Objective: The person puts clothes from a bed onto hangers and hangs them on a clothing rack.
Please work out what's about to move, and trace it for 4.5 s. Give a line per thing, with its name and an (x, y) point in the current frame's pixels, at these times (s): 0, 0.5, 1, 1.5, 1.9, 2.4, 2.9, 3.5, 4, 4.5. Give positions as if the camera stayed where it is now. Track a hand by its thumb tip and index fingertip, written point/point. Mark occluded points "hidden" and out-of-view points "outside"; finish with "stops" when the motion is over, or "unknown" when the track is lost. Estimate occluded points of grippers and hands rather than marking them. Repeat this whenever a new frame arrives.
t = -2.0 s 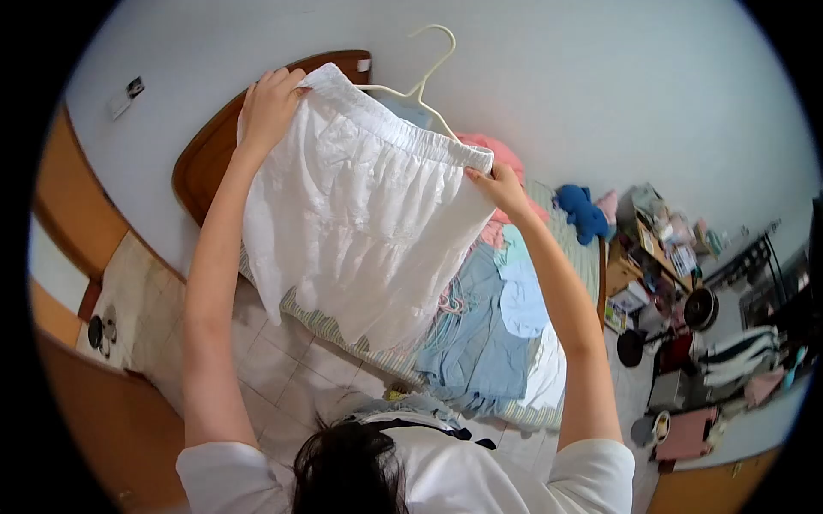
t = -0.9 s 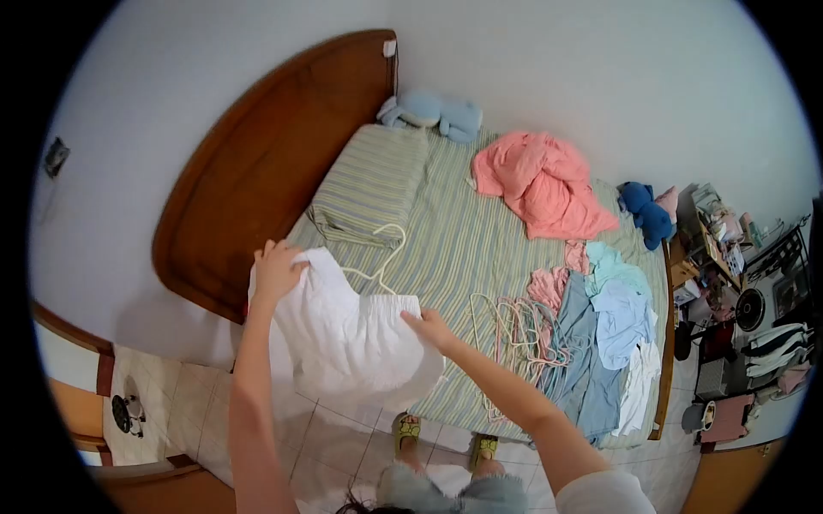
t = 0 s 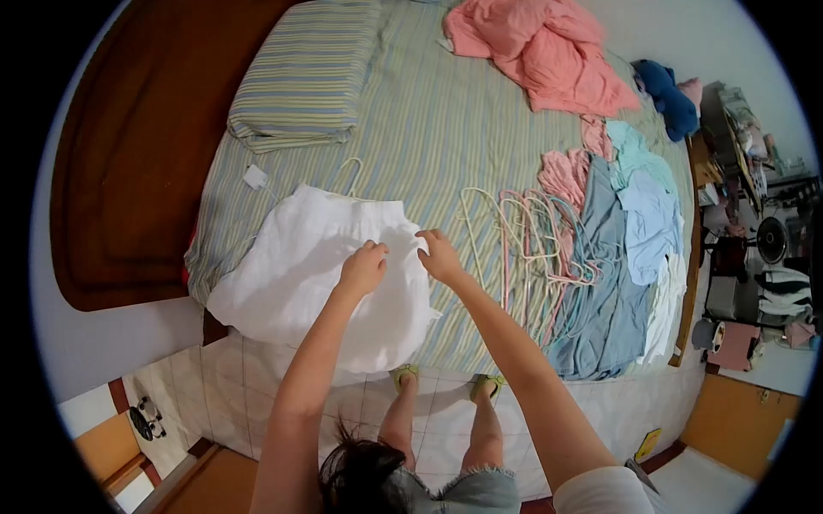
light blue T-shirt: (651, 225) (651, 225) (651, 225) (651, 225) (651, 225) (660, 234) (648, 309) (624, 310) (670, 318) (750, 300)
left hand: (381, 263)/(386, 253) (505, 294)/(507, 290) (592, 315)/(591, 313) (621, 308)/(621, 306) (629, 312)/(629, 311) (630, 295)/(633, 291) (642, 282)/(645, 277) (636, 259)/(630, 249) (677, 258)/(672, 257) (783, 266)/(783, 258)
right hand: (420, 250)/(418, 234) (522, 298)/(519, 288) (601, 315)/(599, 307) (631, 312)/(632, 302) (638, 291)/(641, 281) (637, 285)/(636, 277) (612, 396)/(607, 394) (648, 286)/(648, 276) (701, 300)/(701, 298) (782, 320)/(785, 314)

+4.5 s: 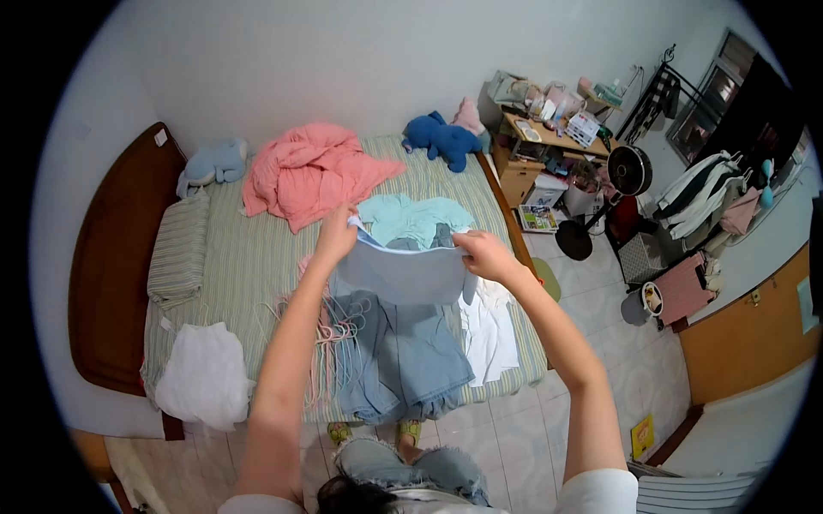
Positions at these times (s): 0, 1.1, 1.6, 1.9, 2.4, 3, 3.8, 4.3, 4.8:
light blue T-shirt: (405, 272) (367, 316) (291, 341) (251, 351) (251, 358) (235, 356) (191, 357) (175, 324) (200, 319)
cream plastic hanger: (292, 334) (292, 334) (292, 334) (292, 334) (292, 334) (291, 338) (251, 320) (224, 287) (200, 286)
left hand: (353, 223)/(353, 216) (290, 263)/(296, 255) (218, 323)/(217, 315) (206, 321)/(202, 320) (233, 349)/(234, 353) (222, 349)/(227, 352) (166, 337)/(172, 331) (138, 296)/(139, 278) (137, 277)/(142, 251)
right hand: (469, 256)/(460, 246) (404, 280)/(399, 275) (296, 325)/(291, 320) (269, 332)/(265, 327) (295, 354)/(293, 349) (291, 352)/(297, 345) (249, 325)/(252, 324) (226, 304)/(237, 307) (196, 310)/(211, 318)

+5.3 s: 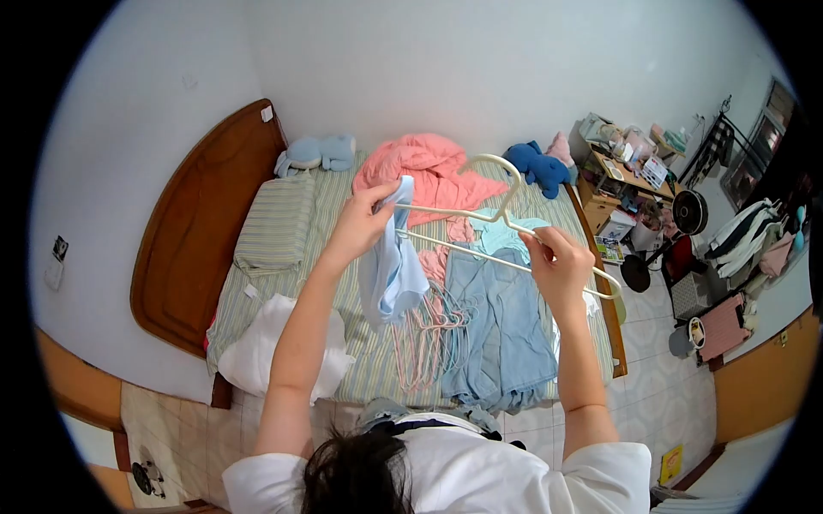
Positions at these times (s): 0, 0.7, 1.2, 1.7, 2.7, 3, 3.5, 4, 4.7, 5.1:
light blue T-shirt: (390, 263) (378, 293) (358, 294) (370, 294) (369, 288) (365, 280) (367, 295) (361, 275) (381, 285) (356, 296)
cream plastic hanger: (500, 216) (438, 224) (388, 215) (331, 244) (343, 243) (354, 208) (363, 198) (395, 188) (406, 187) (384, 190)
left hand: (394, 206)/(395, 183) (440, 230)/(427, 216) (402, 218)/(382, 218) (339, 241)/(325, 247) (354, 240)/(344, 244) (365, 205)/(353, 213) (368, 198)/(359, 197) (300, 212)/(299, 210) (327, 218)/(327, 211) (312, 216)/(311, 215)
right hand: (524, 233)/(537, 241) (459, 259)/(464, 248) (417, 333)/(413, 322) (477, 281)/(481, 275) (474, 230)/(465, 221) (431, 207)/(428, 195) (413, 207)/(427, 200) (439, 204)/(447, 201) (467, 194)/(480, 203) (452, 221)/(458, 215)

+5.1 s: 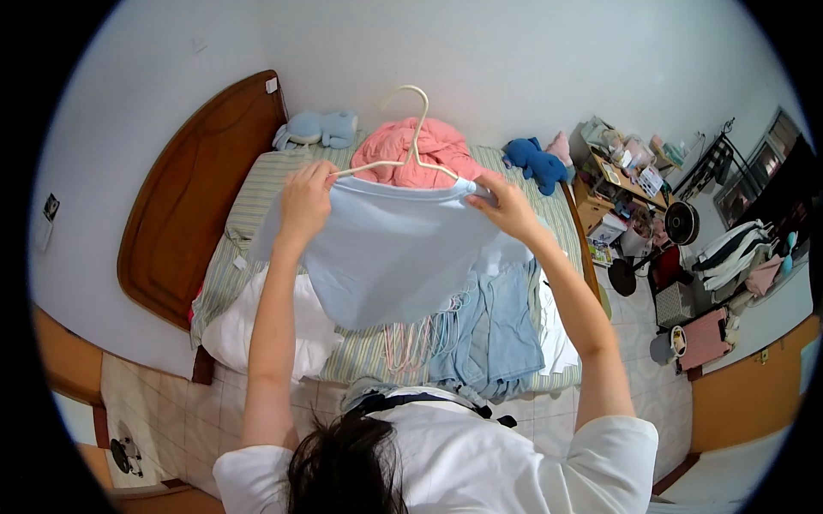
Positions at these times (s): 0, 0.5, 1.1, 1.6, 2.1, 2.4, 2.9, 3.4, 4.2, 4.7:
light blue T-shirt: (392, 251) (355, 273) (293, 333) (271, 325) (282, 316) (286, 321) (293, 323) (279, 319) stops
cream plastic hanger: (413, 157) (357, 225) (293, 282) (269, 277) (286, 264) (291, 269) stops
light blue jeans: (495, 328) (495, 328) (495, 328) (495, 328) (495, 328) (495, 328) (495, 328) (495, 328) (495, 328) (493, 258)
left hand: (334, 176)/(333, 175) (308, 240)/(306, 238) (257, 292)/(257, 287) (235, 279)/(245, 272) (262, 266)/(266, 265) (271, 270)/(273, 267) (287, 278)/(289, 271) (342, 287)/(344, 283) (459, 308)/(462, 303) (469, 312)/(470, 308)
right hand: (474, 195)/(479, 191) (406, 241)/(411, 237) (351, 288)/(356, 285) (300, 289)/(303, 289) (306, 275)/(308, 273) (310, 278)/(312, 276) (313, 282)/(313, 278) (347, 282)/(346, 280) (484, 300)/(481, 296) (486, 294)/(489, 282)

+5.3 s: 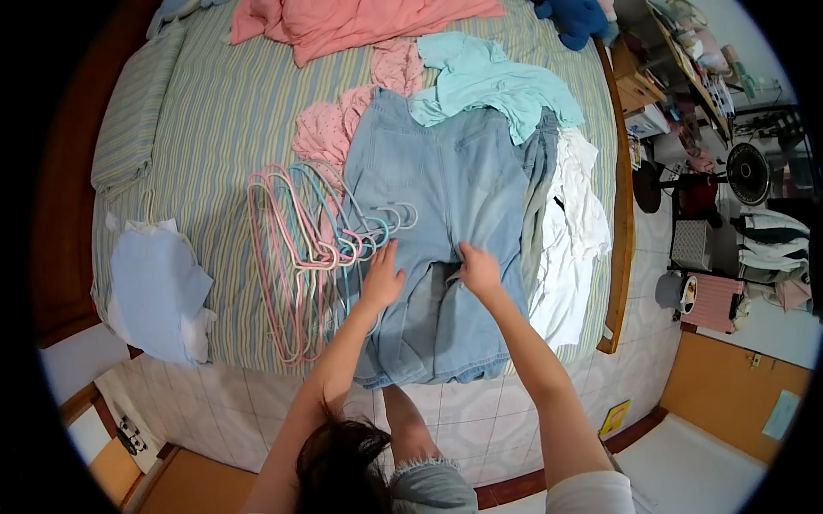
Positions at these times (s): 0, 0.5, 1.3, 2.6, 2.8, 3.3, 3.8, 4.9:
light blue jeans: (440, 231) (460, 316) (463, 328) (452, 340) (466, 337) (495, 443) outside outside
cream plastic hanger: (324, 266) (324, 266) (324, 266) (297, 283) (269, 297) (671, 389) hidden hidden
left hand: (401, 272)/(393, 240) (392, 270)/(387, 240) (399, 282)/(396, 265) (386, 373)/(391, 354) (401, 362)/(408, 345) (518, 454)/(519, 434) outside outside
right hand: (467, 264)/(463, 251) (488, 407)/(486, 400) (357, 275)/(356, 261) (303, 268)/(301, 255) (294, 273)/(280, 261) (766, 300)/(770, 292) unknown

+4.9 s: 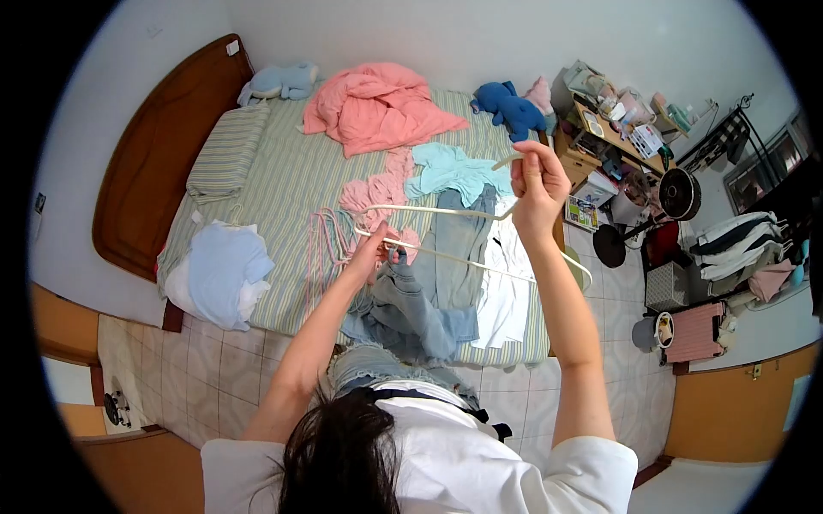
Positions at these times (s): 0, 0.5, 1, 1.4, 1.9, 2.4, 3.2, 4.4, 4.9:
light blue jeans: (401, 311) (397, 307) (398, 300) (376, 285) (394, 280) (393, 288) (387, 299) (353, 278) (184, 317)
cream plastic hanger: (505, 216) (476, 195) (465, 109) (370, 99) (342, 110) (333, 136) (343, 155) outside hidden
left hand: (386, 229)/(396, 240) (352, 225)/(365, 242) (352, 213)/(354, 228) (292, 222)/(293, 235) (278, 233)/(282, 243) (266, 244)/(265, 254) (262, 257)/(266, 270) (196, 127)/(222, 138) (73, 150)/(80, 151)
right hand: (528, 153)/(517, 146) (414, 324)/(412, 320) (365, 268)/(360, 249) (421, 243)/(418, 230) (460, 221)/(466, 213) (478, 222)/(473, 223) (466, 247)/(465, 231) (464, 1)/outside unknown

